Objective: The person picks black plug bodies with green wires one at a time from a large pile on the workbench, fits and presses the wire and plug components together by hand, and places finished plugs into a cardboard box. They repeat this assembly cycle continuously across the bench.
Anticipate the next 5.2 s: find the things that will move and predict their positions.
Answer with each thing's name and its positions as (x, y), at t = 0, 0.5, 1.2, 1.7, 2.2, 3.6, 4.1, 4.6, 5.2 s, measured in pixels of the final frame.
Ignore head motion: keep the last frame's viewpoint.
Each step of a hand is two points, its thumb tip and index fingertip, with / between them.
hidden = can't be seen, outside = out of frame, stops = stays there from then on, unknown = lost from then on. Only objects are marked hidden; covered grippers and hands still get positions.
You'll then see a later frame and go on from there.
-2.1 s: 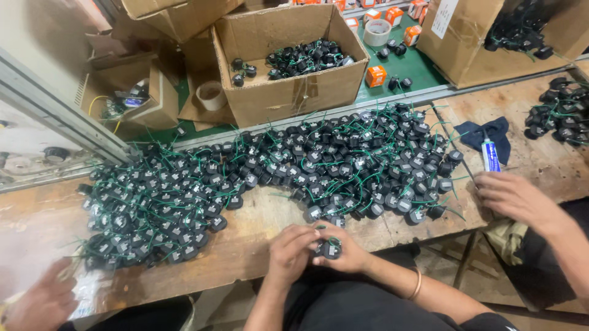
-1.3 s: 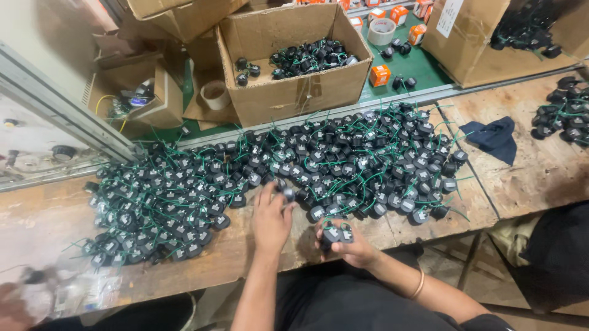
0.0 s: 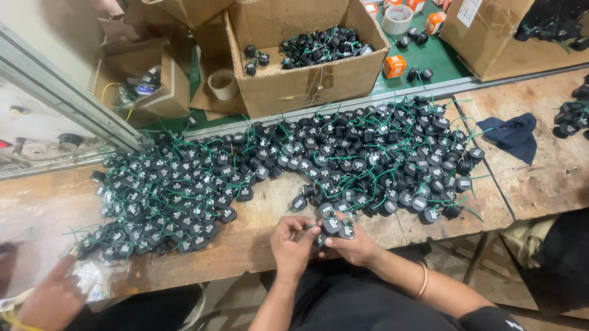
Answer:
black plug with green wire: (331, 224) (346, 25) hidden hidden hidden hidden hidden hidden hidden
black plug with green wire: (347, 230) (351, 12) hidden hidden hidden hidden hidden hidden hidden
black plug with green wire: (318, 240) (344, 38) hidden hidden hidden hidden hidden hidden hidden
black plug with green wire: hidden (312, 191) (337, 226) (324, 240) (327, 241) (335, 241) (327, 210) hidden hidden
black plug with green wire: hidden hidden hidden hidden hidden (317, 239) (328, 227) (330, 235) hidden
black plug with green wire: hidden hidden hidden hidden hidden (275, 215) (275, 219) (296, 227) (323, 239)
left hand: (317, 228)/(303, 226) (301, 215)/(307, 198) (333, 223)/(342, 215) (321, 232)/(313, 229) (263, 180)/(248, 167) (311, 226)/(303, 223) (271, 215)/(270, 201) (258, 226)/(251, 218) (317, 243)/(313, 236)
right hand: (324, 239)/(320, 214) (339, 17)/outside (321, 234)/(320, 192) (319, 248)/(312, 228) (324, 247)/(315, 232) (317, 246)/(319, 228) (327, 237)/(326, 200) (332, 235)/(316, 229) (318, 255)/(317, 240)

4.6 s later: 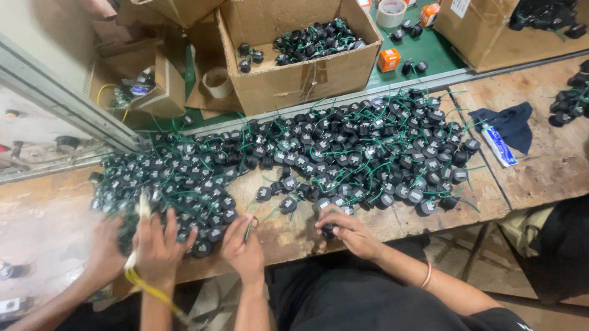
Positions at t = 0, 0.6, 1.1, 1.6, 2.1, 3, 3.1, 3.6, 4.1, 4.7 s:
black plug with green wire: (295, 223) (322, 234) (337, 243) (330, 252) (331, 250) (335, 248) (334, 251) (351, 162) hidden hidden
black plug with green wire: hidden hidden hidden hidden (252, 231) (318, 245) (318, 247) (333, 160) hidden hidden
black plug with green wire: hidden hidden hidden (273, 235) (269, 237) (269, 237) (269, 237) (271, 231) (262, 236) (325, 240)
left hand: (257, 223)/(250, 216) (315, 238)/(311, 231) (279, 246)/(272, 249) (283, 242)/(270, 228) (252, 229)/(244, 223) (315, 240)/(303, 240) (315, 241)/(301, 243) (273, 241)/(269, 230) (265, 242)/(261, 237) (318, 243)/(313, 239)
right hand: (330, 230)/(314, 225) (318, 250)/(316, 235) (320, 260)/(328, 245) (317, 272)/(322, 255) (317, 269)/(323, 254) (315, 255)/(313, 237) (315, 257)/(312, 239) (327, 166)/(327, 147) (310, 87)/(309, 73) (318, 253)/(315, 241)

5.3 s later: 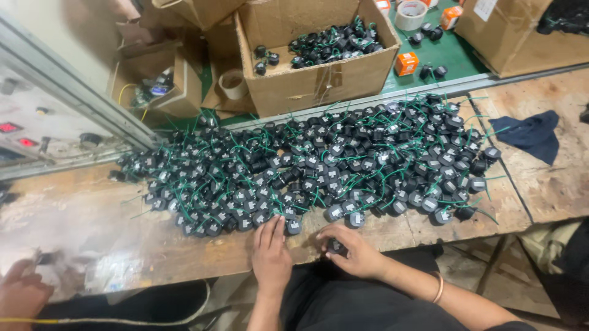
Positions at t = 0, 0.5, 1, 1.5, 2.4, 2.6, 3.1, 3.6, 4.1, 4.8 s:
black plug with green wire: hidden (275, 240) (258, 245) (250, 231) (332, 247) (333, 253) (332, 248) (331, 250) (332, 252) (333, 242)
black plug with green wire: (294, 225) (292, 231) (279, 239) (279, 239) (279, 239) (279, 239) (279, 239) (279, 239) (279, 239) (296, 247)
left hand: (281, 240)/(281, 222) (284, 236)/(274, 230) (269, 245)/(257, 229) (260, 224)/(252, 218) (318, 251)/(321, 244) (328, 250)/(320, 246) (265, 256)/(261, 249) (326, 251)/(322, 246) (313, 262)/(307, 258) (287, 240)/(288, 237)
right hand: (329, 255)/(322, 238) (329, 254)/(321, 242) (327, 251)/(321, 238) (325, 254)/(321, 237) (320, 259)/(319, 241) (320, 267)/(323, 248) (324, 262)/(319, 247) (324, 264)/(323, 248) (324, 257)/(323, 250) (325, 265)/(314, 235)

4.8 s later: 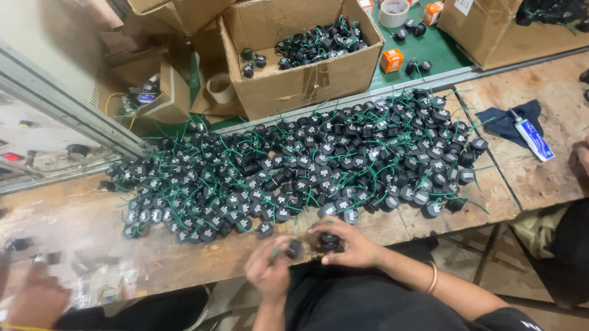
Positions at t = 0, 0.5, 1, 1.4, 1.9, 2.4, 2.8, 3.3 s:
black plug with green wire: (293, 248) (321, 259) (340, 186) (336, 31) hidden hidden hidden hidden
black plug with green wire: (265, 229) (265, 229) (265, 229) (262, 233) (324, 242) (319, 253) (325, 249) hidden
black plug with green wire: hidden hidden hidden (249, 224) (249, 224) (249, 224) (262, 233) (322, 244)
left hand: (283, 242)/(284, 238) (318, 249)/(304, 241) (257, 237)/(246, 233) (255, 240)/(250, 233) (311, 236)/(318, 225) (305, 248)/(297, 251) (270, 226)/(254, 222) (312, 233)/(308, 228)
right hand: (323, 264)/(311, 235) (323, 270)/(314, 247) (327, 204)/(325, 191) (321, 24)/(323, 4) (322, 260)/(307, 230) (318, 267)/(311, 250) (326, 256)/(312, 244) (319, 257)/(309, 232)

